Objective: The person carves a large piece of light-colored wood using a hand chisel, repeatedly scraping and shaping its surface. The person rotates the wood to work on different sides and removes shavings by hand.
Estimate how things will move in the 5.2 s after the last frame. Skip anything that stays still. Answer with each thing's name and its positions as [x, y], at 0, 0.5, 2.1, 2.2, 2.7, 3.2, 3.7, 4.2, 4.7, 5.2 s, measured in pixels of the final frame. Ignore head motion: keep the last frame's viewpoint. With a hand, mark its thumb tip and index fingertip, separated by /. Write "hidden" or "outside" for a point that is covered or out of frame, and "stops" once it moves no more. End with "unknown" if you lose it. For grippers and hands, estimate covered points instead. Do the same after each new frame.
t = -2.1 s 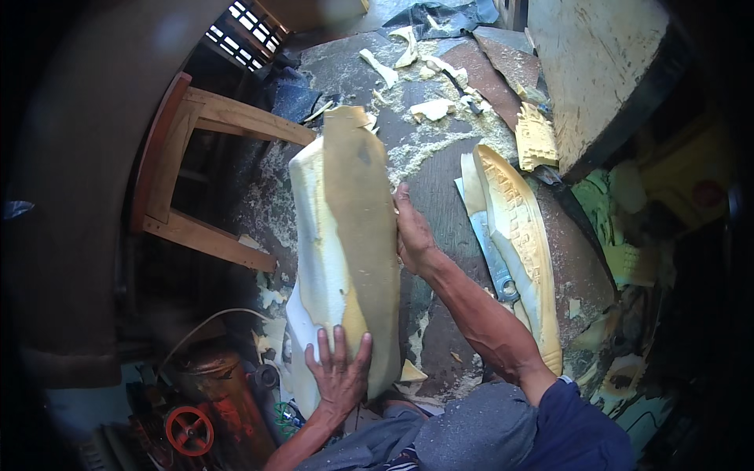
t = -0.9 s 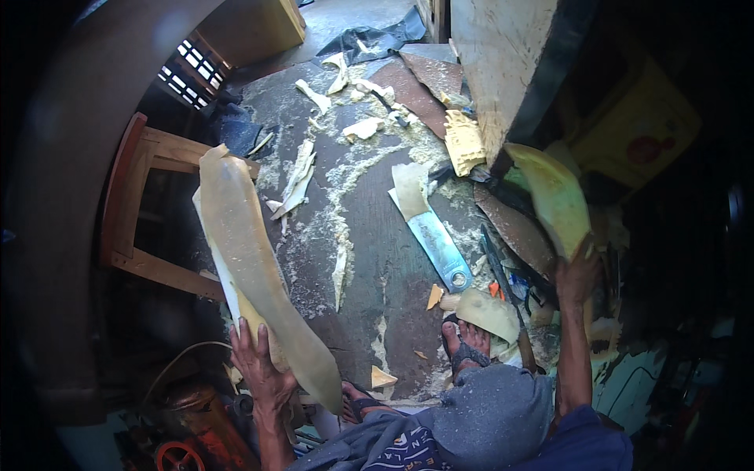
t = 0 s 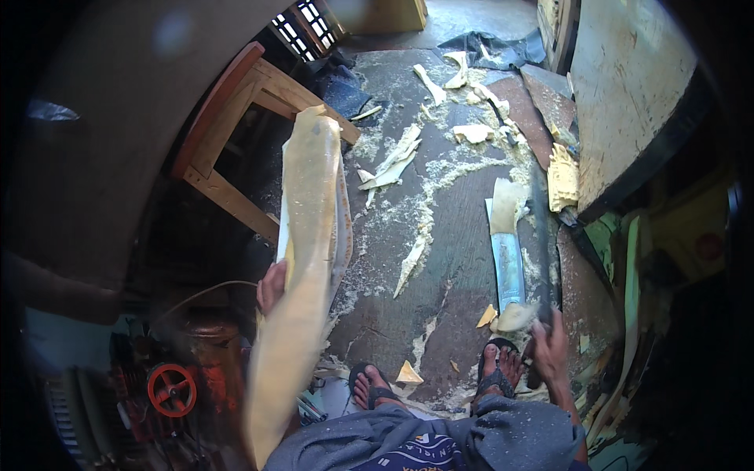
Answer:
large pale foam seat: [312, 241] [312, 245] [312, 255] [311, 255] [320, 259] [317, 260] [324, 257] [330, 254] [305, 267] [320, 260]
long knife with wooden handle: [542, 259] [349, 207] [344, 257] [348, 253] [353, 261] [356, 283] [359, 236] [376, 244] [604, 281] [610, 296]
long tan foam strip: [286, 347] [308, 335] [294, 336] [294, 334] [296, 333] [294, 347] [312, 334] [334, 327] [604, 336] [595, 337]
flat off-white foam slice: [516, 318] [468, 245] stops
left hand: [314, 287]/[291, 264] [326, 305]/[307, 278] [332, 298]/[306, 279] [337, 303]/[309, 286] [335, 297]/[308, 286] [334, 292]/[308, 285] [354, 279]/[329, 266] [365, 265]/[332, 249] [329, 283]/[290, 252] [321, 311]/[302, 267]
right hand: [539, 322]/[544, 304] [359, 226]/[364, 235] [372, 283]/[377, 286] [371, 286]/[374, 287] [372, 290]/[378, 280] [389, 310]/[390, 310] [364, 287]/[384, 266] [378, 296]/[396, 270] [607, 335]/[622, 310] [444, 281]/[442, 255]

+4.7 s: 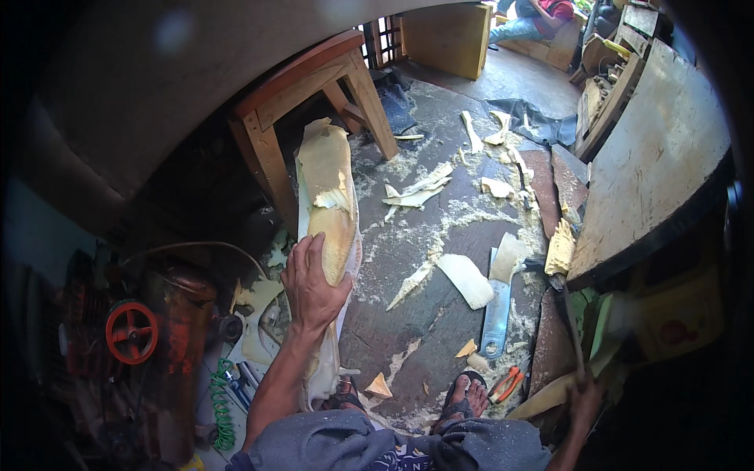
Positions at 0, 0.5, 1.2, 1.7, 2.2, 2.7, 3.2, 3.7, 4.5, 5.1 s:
large pale foam seat: [326, 253] [344, 251] [386, 254] [387, 254] [383, 261] [381, 257] [395, 261] [403, 286] [412, 307] [402, 305]
left hand: [342, 275]/[319, 233] [326, 299]/[326, 251] [385, 321]/[407, 271] [385, 323]/[393, 267] [379, 324]/[406, 278] [371, 325]/[404, 290] [379, 337]/[415, 306] [434, 365]/[455, 344] [410, 354]/[419, 321] [333, 311]/[325, 301]
right hand: [566, 389]/[584, 370] [453, 303]/[454, 280] [411, 250]/[426, 249] [418, 252]/[431, 243] [415, 267]/[425, 266] [414, 243]/[402, 245] [461, 237]/[449, 238] [498, 240]/[478, 244] [520, 242]/[498, 248] [524, 256]/[520, 251]

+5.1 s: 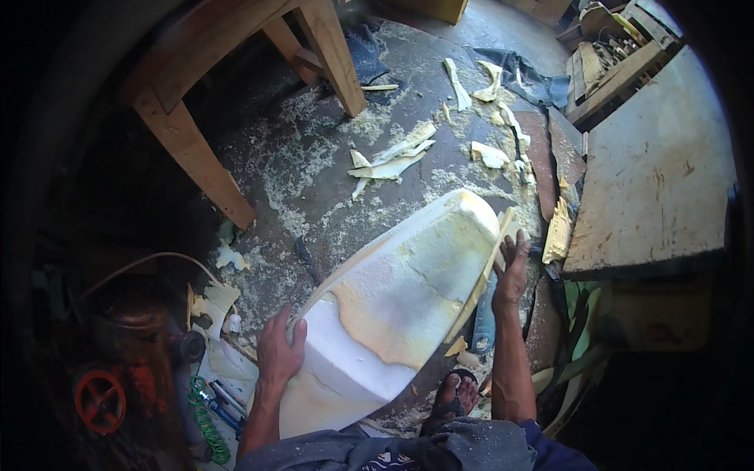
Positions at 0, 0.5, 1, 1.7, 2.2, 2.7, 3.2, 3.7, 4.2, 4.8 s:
large pale foam seat: [383, 309] [372, 272] [354, 248] [394, 256] [358, 243] [408, 286] [457, 309] [437, 283] [438, 294] [438, 298]
long knife with wooden handle: [573, 351] [573, 351] [573, 351] [573, 351] [555, 363] [557, 255] [510, 223] [498, 221] [501, 230] [497, 213]
left hand: [301, 323]/[290, 307] [282, 286]/[282, 286] [284, 250]/[273, 252] [447, 187]/[428, 145] [382, 342]/[370, 337] [428, 404]/[418, 396] [473, 362]/[490, 342] [432, 211]/[418, 165] [429, 214]/[413, 169] [430, 222]/[412, 175]
right hand: [525, 247]/[515, 234] [485, 225]/[480, 215] [500, 363]/[522, 352] [501, 389]/[514, 375] [523, 414]/[542, 399] [509, 346]/[519, 310] [501, 297]/[503, 260] [494, 295]/[504, 255] [492, 306]/[505, 260] [488, 316]/[504, 270]

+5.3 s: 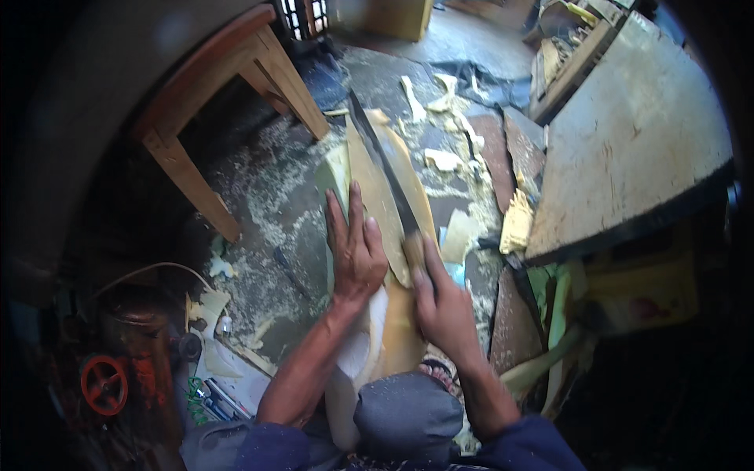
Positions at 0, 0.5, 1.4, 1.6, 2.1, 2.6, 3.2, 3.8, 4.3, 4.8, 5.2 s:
large pale foam seat: [383, 283] [385, 284] [382, 270] [382, 280] [372, 281] [369, 261] [359, 262] [358, 258] [351, 258] [361, 256] [357, 248]
long knife with wooden handle: [398, 198] [397, 203] [400, 227] [405, 244] [413, 312] [457, 250] [377, 235] [375, 199] [536, 216] [543, 278] [499, 303]
short narrow tan foam strip: hidden hidden [369, 206] [369, 206] [369, 206] [343, 195] [323, 196] [318, 179] [511, 287] [486, 318] [486, 318]
left hand: [366, 215]/[348, 178] [361, 219]/[337, 187] [345, 219]/[316, 193] [337, 216]/[306, 192] [318, 199]/[298, 185] [343, 178]/[318, 157] [317, 180]/[311, 184] [306, 197]/[308, 203] [474, 343]/[470, 321] [418, 274]/[390, 213] [404, 284]/[391, 230]
right hand: [420, 290]/[432, 245] [420, 303]/[435, 261] [424, 314]/[435, 272] [422, 323]/[435, 279] [446, 421]/[460, 382] [457, 377]/[482, 336] [401, 335]/[415, 291] [398, 297]/[416, 245] [481, 342]/[494, 303] [532, 350]/[550, 337] [489, 350]/[503, 339]

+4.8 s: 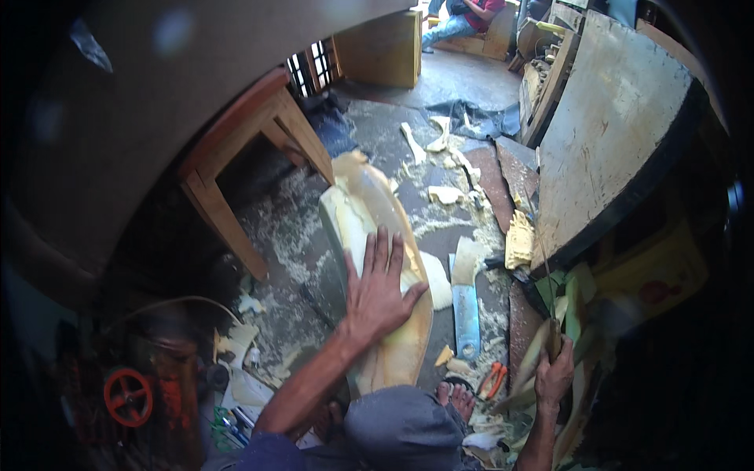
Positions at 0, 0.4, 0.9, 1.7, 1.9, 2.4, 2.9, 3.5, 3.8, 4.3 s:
large pale foam seat: [379, 277] [375, 269] [364, 282] [345, 289] [345, 289] [349, 295] [350, 294] [348, 285] [356, 280] [339, 281]
long knife with wooden handle: [548, 283] [511, 314] [458, 285] [461, 296] [467, 293] [469, 302] [469, 302] [462, 295] [484, 290] [478, 274]
left hand: [430, 287]/[401, 238] [418, 295]/[403, 249] [376, 282]/[368, 281] [337, 242]/[334, 244] [334, 243]/[332, 243] [319, 239]/[322, 236] [244, 268]/[245, 256] [389, 357]/[343, 298] [401, 354]/[361, 296] [353, 317]/[334, 248]
right hand: [548, 351]/[563, 335] [507, 359]/[519, 347] [463, 354]/[466, 337] [459, 345]/[472, 321] [462, 352]/[474, 327] [503, 358]/[506, 351] [527, 380]/[522, 392] [457, 355]/[472, 328] [477, 351]/[489, 330] [470, 331]/[474, 318]

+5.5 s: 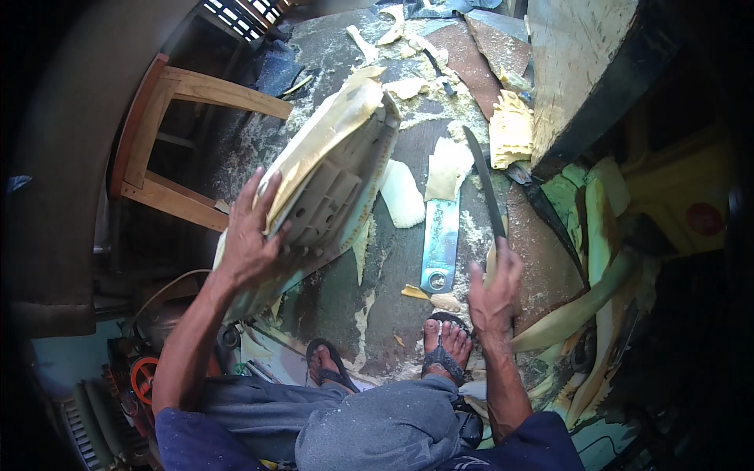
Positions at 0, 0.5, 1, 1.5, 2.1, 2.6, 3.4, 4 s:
large pale foam seat: [312, 194] [308, 192] [308, 191] [306, 194] [316, 252] [323, 276] [326, 245] [327, 231]
long knife with wooden handle: [492, 212] [496, 223] [496, 223] [495, 217] [411, 179] [519, 194] [399, 222] [431, 220]
left hand: [285, 224]/[280, 174] [303, 252]/[313, 211] [310, 259]/[302, 208] [320, 255]/[293, 180] [307, 327]/[317, 300] [394, 322]/[390, 296] [371, 166]/[359, 161] [342, 134]/[325, 124]
right hand: [470, 259]/[496, 236] [324, 179]/[323, 182] [386, 192]/[380, 192] [460, 255]/[475, 235] [433, 260]/[460, 252] [506, 245]/[524, 229] [447, 292]/[442, 251] [427, 252]/[440, 226]

